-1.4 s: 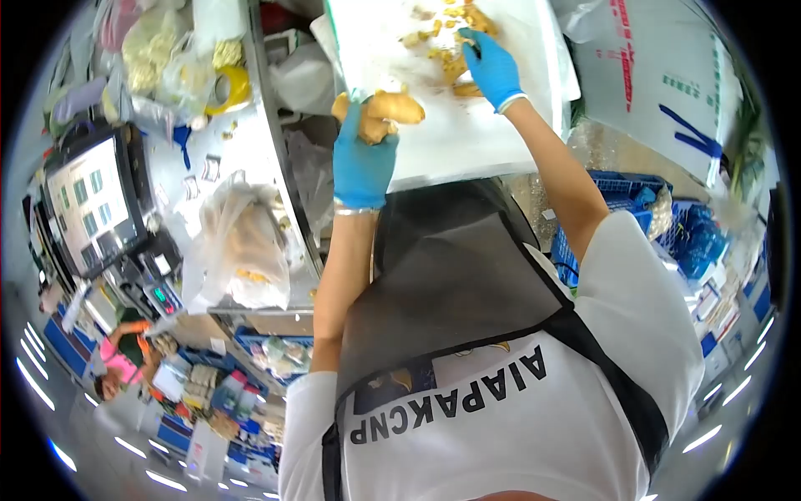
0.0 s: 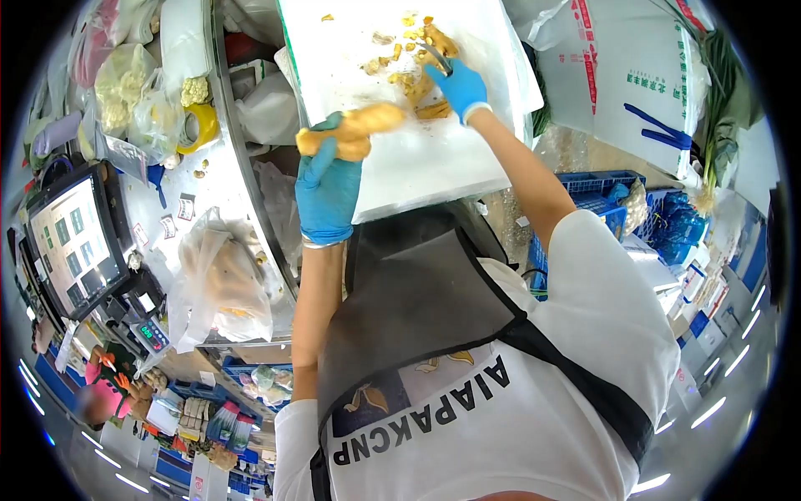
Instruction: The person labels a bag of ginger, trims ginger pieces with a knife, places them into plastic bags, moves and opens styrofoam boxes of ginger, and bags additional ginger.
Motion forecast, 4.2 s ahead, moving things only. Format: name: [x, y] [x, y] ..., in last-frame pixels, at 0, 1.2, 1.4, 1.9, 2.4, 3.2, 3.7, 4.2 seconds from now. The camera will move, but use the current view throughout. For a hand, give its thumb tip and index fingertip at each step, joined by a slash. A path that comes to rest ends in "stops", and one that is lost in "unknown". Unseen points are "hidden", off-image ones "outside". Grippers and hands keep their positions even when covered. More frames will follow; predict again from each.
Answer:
large branched ginger root: [348, 130] [376, 158] [372, 158] [353, 166] [340, 170] [351, 202] [352, 230] [262, 369]
small ginger piece: [433, 111] [433, 111] [433, 111] [433, 111] [425, 58] [357, 154] [330, 222] [238, 366]
curved knife with wooden handle: [439, 60] [410, 100] [410, 98] [437, 89] [457, 56] [392, 193] [373, 142] [192, 357]
left hand: [330, 143]/[334, 120] [390, 162]/[388, 131] [390, 159]/[386, 131] [374, 167]/[373, 134] [348, 155]/[357, 136] [330, 172]/[367, 156] [355, 221]/[368, 191] [245, 369]/[242, 349]
right hand: [425, 70]/[442, 63] [417, 104]/[408, 89] [407, 101]/[393, 86] [437, 88]/[436, 87] [440, 82]/[445, 72] [399, 159]/[362, 155] [360, 172]/[349, 141] [214, 357]/[169, 335]

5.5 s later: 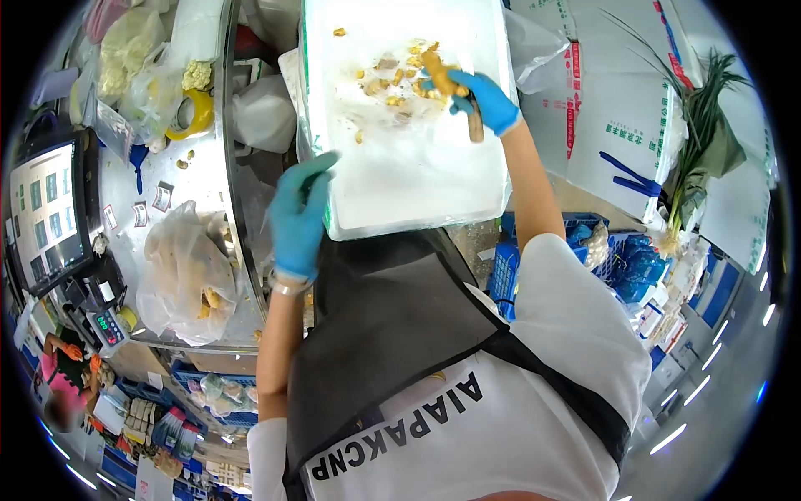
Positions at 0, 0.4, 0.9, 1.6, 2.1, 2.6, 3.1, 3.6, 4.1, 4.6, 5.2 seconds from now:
knobby elongated ginger piece: [439, 73] [369, 133] [368, 143] [187, 320] [213, 300] hidden hidden hidden hidden hidden hidden
curved knife with wooden handle: [473, 115] [450, 91] [398, 136] [402, 113] [164, 175] [180, 174] stops
translucent plastic bag of ginger: [188, 276] [188, 276] [188, 276] [188, 276] [188, 276] [183, 330] [206, 452] [233, 380] [228, 366] [228, 366] hidden
clear plastic box liner with ginger scraps: [403, 100] [403, 100] [403, 100] [403, 100] [403, 100] [403, 100] [403, 100] [403, 100] [403, 100] [403, 100] [445, 108]
left hand: [325, 179]/[329, 161] [354, 130]/[362, 125] [363, 146]/[367, 131] [194, 315]/[182, 313] [216, 351]/[217, 353] [187, 383]/[183, 380] [228, 500]/[216, 492] [262, 416]/[259, 415] [227, 421]/[228, 423] [256, 251]/[235, 224] [252, 122]/[252, 119]
right hand: [450, 76]/[441, 91] [433, 115]/[428, 106] [406, 150]/[411, 148] [385, 136]/[388, 133] [176, 191]/[157, 176] [148, 331]/[149, 319] [148, 477]/[140, 465] [200, 406]/[207, 402] [206, 358]/[201, 345] [487, 62]/[530, 45] [566, 41]/[563, 42]

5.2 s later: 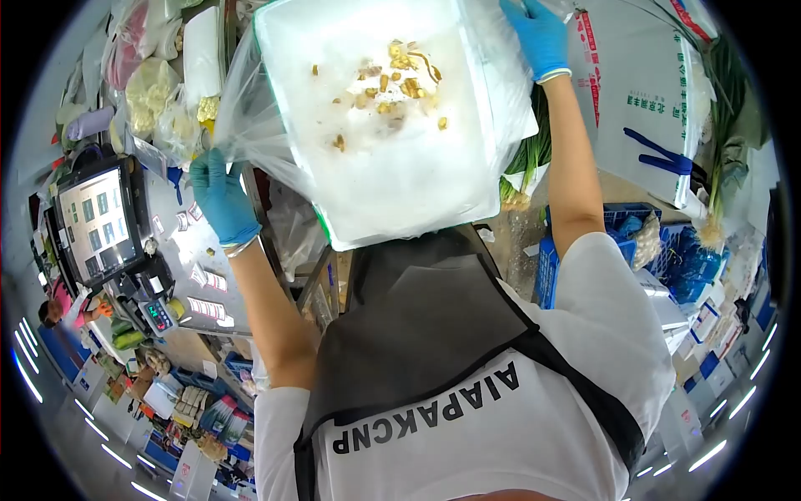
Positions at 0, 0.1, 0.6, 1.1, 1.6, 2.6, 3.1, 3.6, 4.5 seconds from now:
clear plastic box liner with ginger scraps: [386, 106] [375, 109] [365, 132] [540, 150] [514, 293] [502, 468] [495, 426] stops
open white styrofoam box: [382, 123] [382, 123] [382, 123] [382, 123] [389, 139] [473, 271] [532, 344] [584, 384] [651, 416]
left hand: [215, 156]/[217, 154] [186, 177]/[191, 164] [311, 225]/[302, 221] [296, 190]/[270, 180] [328, 190]/[317, 165] [439, 305]/[439, 283] [467, 372]/[478, 347] [550, 392]/[582, 375] [652, 274]/[653, 267]
right hand: [508, 0]/[511, 3] outside/[516, 7] [365, 198]/[333, 125] [650, 168]/[633, 136] [490, 331]/[494, 325] [507, 486]/[509, 486] [519, 428]/[526, 422] [507, 390]/[507, 381] [615, 404]/[613, 400]

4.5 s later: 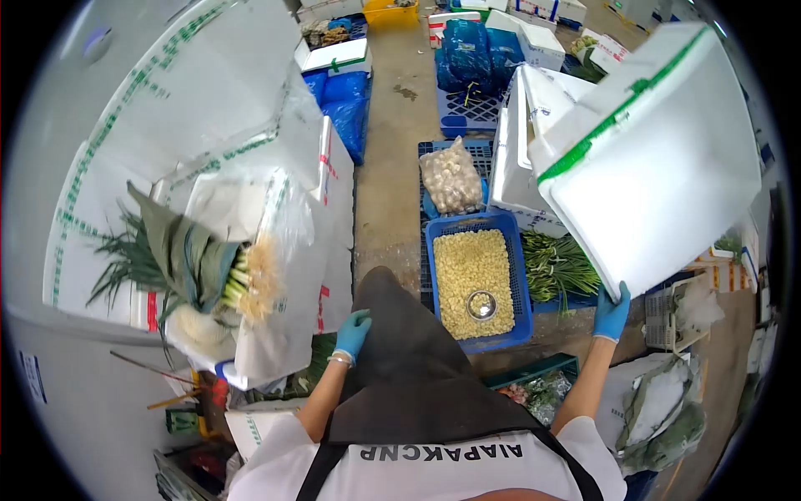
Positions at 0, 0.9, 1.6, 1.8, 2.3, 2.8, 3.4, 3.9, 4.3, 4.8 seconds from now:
open white styrofoam box: [651, 163] [569, 37] [413, 62] [412, 57] [425, 0] outside hidden hidden hidden hidden
lidded styrofoam box with green tape: [338, 56] [338, 56] [338, 56] [338, 56] [338, 56] [338, 56] [338, 56] [338, 56] [340, 61] [355, 62]
left hand: [367, 321]/[365, 312] [347, 194]/[354, 199] [337, 110]/[340, 114] [335, 100]/[337, 105] [328, 85]/[330, 85] [337, 57]/[337, 59] [370, 46]/[371, 49] [373, 32]/[372, 34] [372, 37]/[373, 39] [381, 63]/[380, 65]
right hand: [622, 285]/[619, 277] [578, 145]/[583, 148] [435, 92]/[434, 101] [433, 84]/[434, 91] [439, 16]/[442, 21] outside [346, 17]/[347, 20] [321, 42]/[318, 43] [312, 54]/[310, 53] [324, 46]/[323, 45]

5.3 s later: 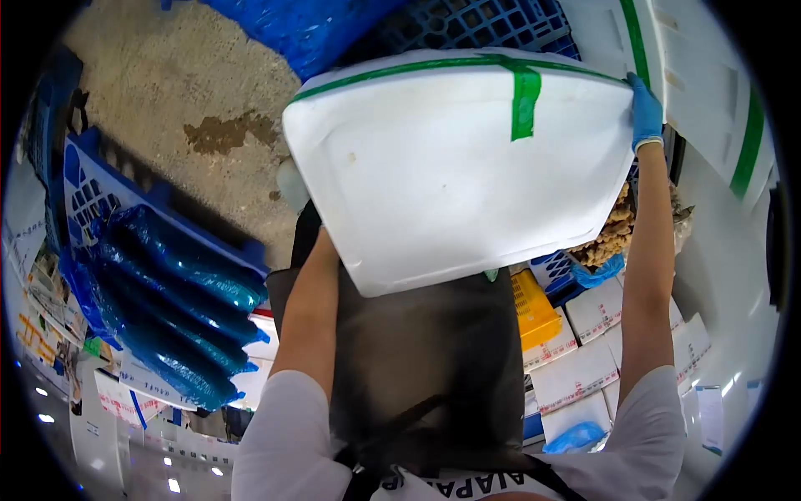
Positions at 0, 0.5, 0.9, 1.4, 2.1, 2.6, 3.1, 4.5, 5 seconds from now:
lidded styrofoam box with green tape: [461, 169] [395, 267] [272, 444] hidden hidden hidden hidden hidden hidden
left hand: [338, 169]/[360, 167] [210, 366]/[243, 341] unknown
right hand: [631, 73]/[626, 78] [605, 121]/[587, 118] unknown

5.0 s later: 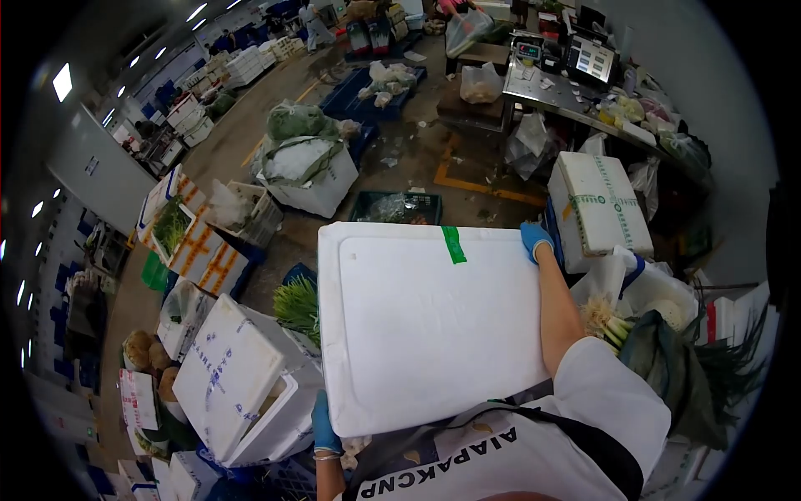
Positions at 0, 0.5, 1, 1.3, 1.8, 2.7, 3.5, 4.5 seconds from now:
curved knife with wooden handle: hidden hidden hidden hidden hidden [589, 107] [589, 107] [616, 205]
lidded styrofoam box with green tape: [432, 323] [441, 310] [465, 264] [480, 223] [520, 171] [597, 183] [620, 176] [620, 177]
left hand: [323, 396]/[337, 393] [332, 385]/[342, 376] [346, 325]/[359, 318] [369, 256]/[382, 253] [428, 131]/[438, 138] [575, 114]/[573, 124] [628, 129]/[628, 136] [617, 133]/[624, 131]
right hand: [525, 225]/[528, 232] [537, 200]/[539, 206] [566, 179]/[570, 185] [576, 159]/[580, 167] [617, 172]/[618, 185] [643, 256]/[635, 262] [610, 218]/[601, 227] [640, 138]/[642, 139]

